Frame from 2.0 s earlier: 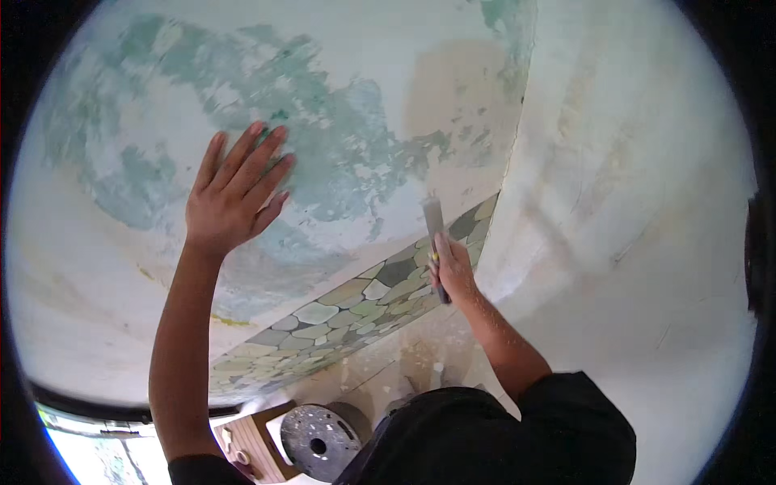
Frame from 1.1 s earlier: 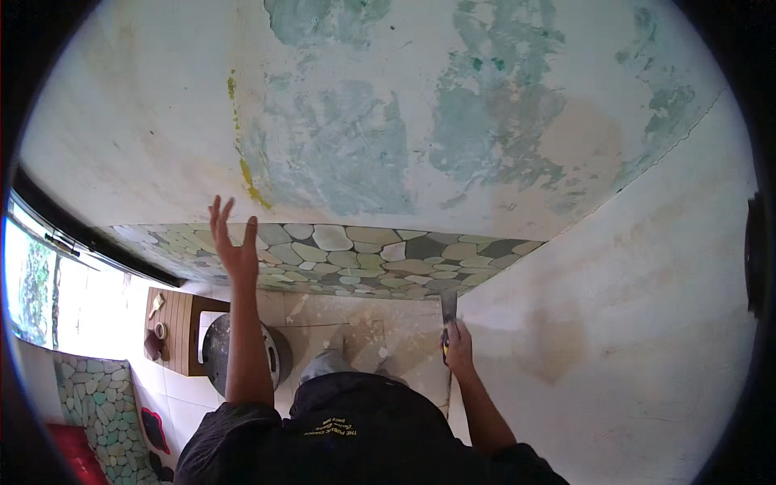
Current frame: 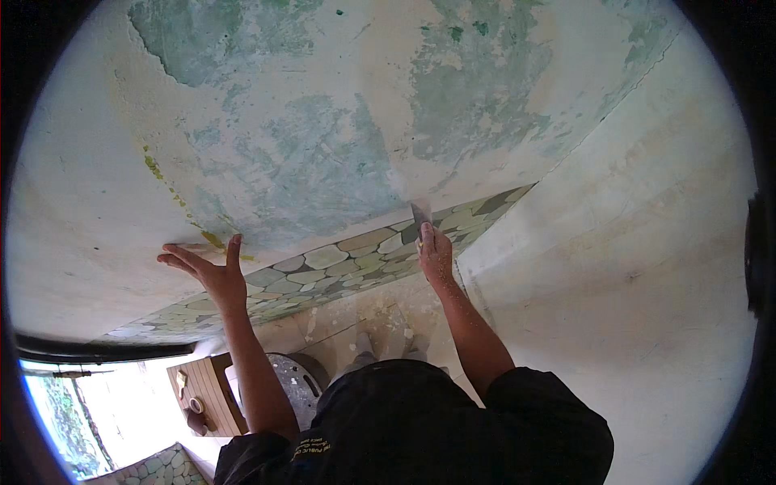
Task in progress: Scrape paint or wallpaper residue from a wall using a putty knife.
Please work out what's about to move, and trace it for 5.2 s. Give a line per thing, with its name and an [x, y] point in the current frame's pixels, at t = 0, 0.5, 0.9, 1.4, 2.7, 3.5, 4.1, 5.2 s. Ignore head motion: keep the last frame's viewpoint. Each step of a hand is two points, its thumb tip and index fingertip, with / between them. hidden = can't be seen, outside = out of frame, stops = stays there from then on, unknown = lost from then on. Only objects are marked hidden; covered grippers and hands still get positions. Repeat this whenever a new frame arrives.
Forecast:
putty knife with black and yellow handle: [426, 238] [425, 239] [420, 232] [419, 236] [416, 237] [414, 234] [408, 237] [422, 239]
right hand: [426, 224]/[422, 241] [425, 229]/[422, 243] [423, 224]/[417, 238] [421, 230]/[414, 238] [420, 230]/[413, 241] [417, 229]/[413, 238] [410, 229]/[407, 238] [424, 228]/[417, 239]

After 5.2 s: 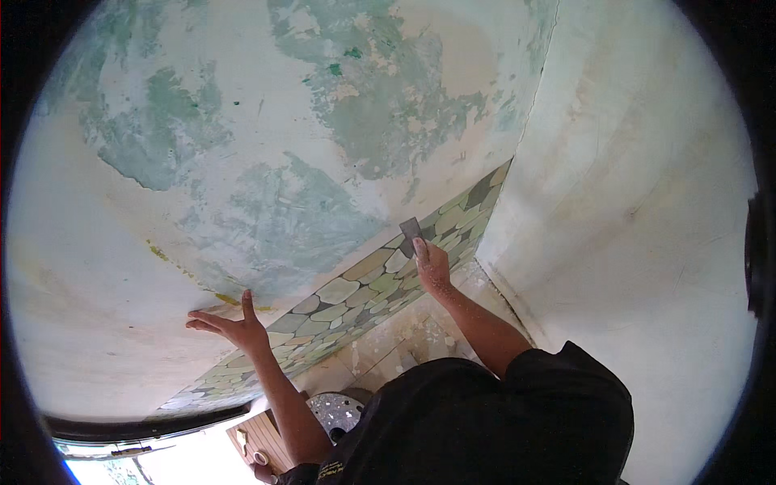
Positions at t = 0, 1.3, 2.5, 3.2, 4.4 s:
putty knife with black and yellow handle: [417, 249] [410, 244] [400, 227] [370, 197] [446, 323]
left hand: [245, 293]/[188, 313] [245, 293]/[190, 311] [220, 296]/[173, 310] [209, 272]/[163, 278] [192, 277]/[155, 285]
right hand: [415, 238]/[414, 250] [408, 230]/[409, 245] [391, 211]/[399, 226] [364, 173]/[377, 204] [451, 314]/[437, 324]

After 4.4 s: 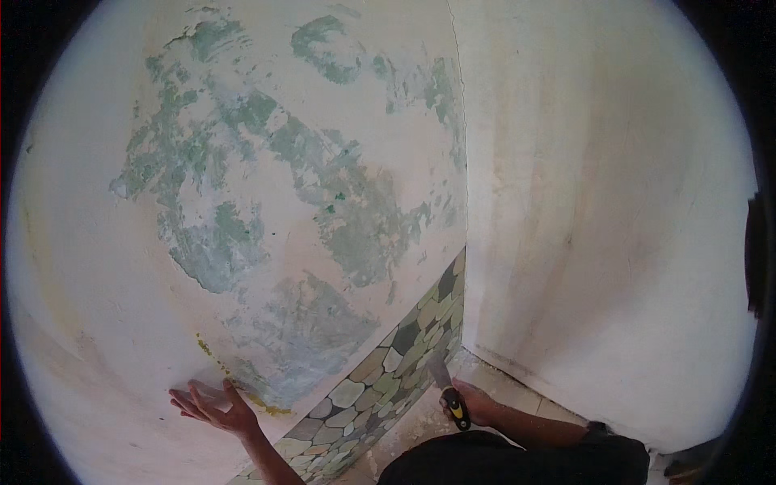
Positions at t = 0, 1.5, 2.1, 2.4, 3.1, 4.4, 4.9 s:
putty knife with black and yellow handle: [449, 392] [441, 145] [436, 137] [436, 139] [443, 163] [442, 167] [450, 168]
left hand: [221, 380]/[187, 382] [198, 348]/[166, 337] stops
right hand: [451, 382]/[441, 395] [439, 156]/[436, 136] [439, 150]/[437, 128] [438, 149]/[436, 129] [445, 176]/[443, 154] stops

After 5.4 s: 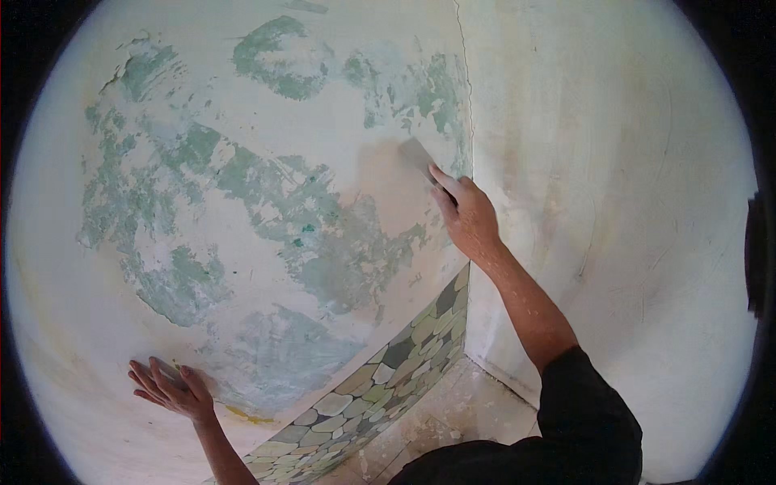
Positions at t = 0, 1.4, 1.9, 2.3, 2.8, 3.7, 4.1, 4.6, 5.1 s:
putty knife with black and yellow handle: [435, 178] [432, 168] [431, 159] [442, 174] [442, 166] [470, 273] [463, 270] [435, 220] [439, 219]
right hand: [437, 194]/[435, 170] [433, 182]/[433, 159] [432, 176]/[432, 152] [439, 185]/[440, 163] [444, 178]/[443, 156] [472, 263]/[469, 272] [463, 259]/[463, 278] [432, 208]/[438, 228] [438, 207]/[445, 230]

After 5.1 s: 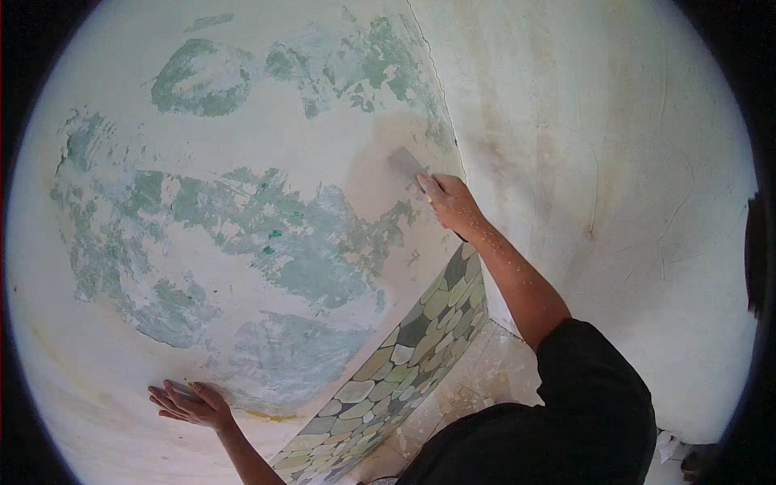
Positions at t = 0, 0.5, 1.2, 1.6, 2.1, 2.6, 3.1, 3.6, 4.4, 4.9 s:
putty knife with black and yellow handle: [427, 192] [432, 189] [421, 182] [444, 197] [425, 186] [407, 191] [412, 191] [417, 176] [491, 358] [346, 228]
right hand: [423, 178]/[436, 201] [426, 173]/[438, 197] [411, 168]/[425, 191] [430, 183]/[443, 202] [417, 175]/[436, 196] [401, 179]/[421, 201] [406, 179]/[422, 203] [408, 166]/[424, 192] [487, 342]/[488, 358] [337, 215]/[357, 247]

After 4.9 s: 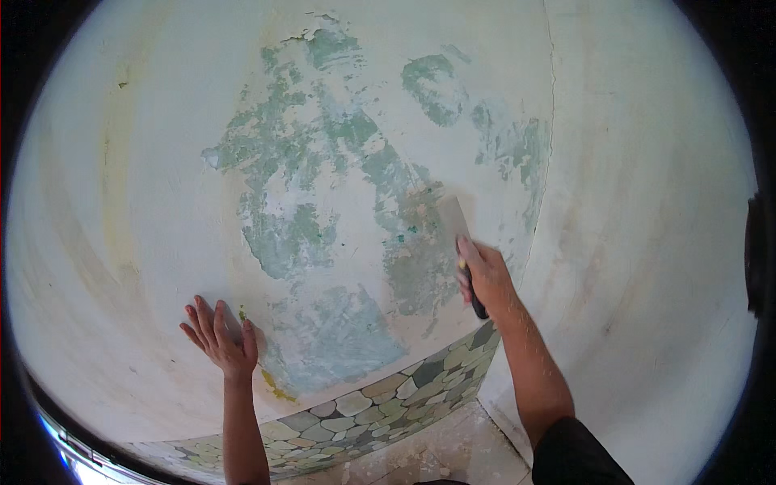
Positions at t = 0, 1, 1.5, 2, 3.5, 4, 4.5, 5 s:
putty knife with black and yellow handle: [462, 252] [447, 205] [455, 203] [438, 177] [389, 64] [400, 63] [414, 87] [411, 75]
left hand: [240, 322]/[215, 302] [239, 324]/[216, 306] [242, 323]/[220, 305] [244, 324]/[224, 306] [252, 334]/[244, 318] stops
right hand: [462, 240]/[461, 270] [443, 176]/[450, 213] [442, 174]/[449, 207] [428, 142]/[436, 180] [369, 34]/[390, 69] [385, 36]/[401, 69] [400, 58]/[415, 93] [394, 45]/[412, 80]

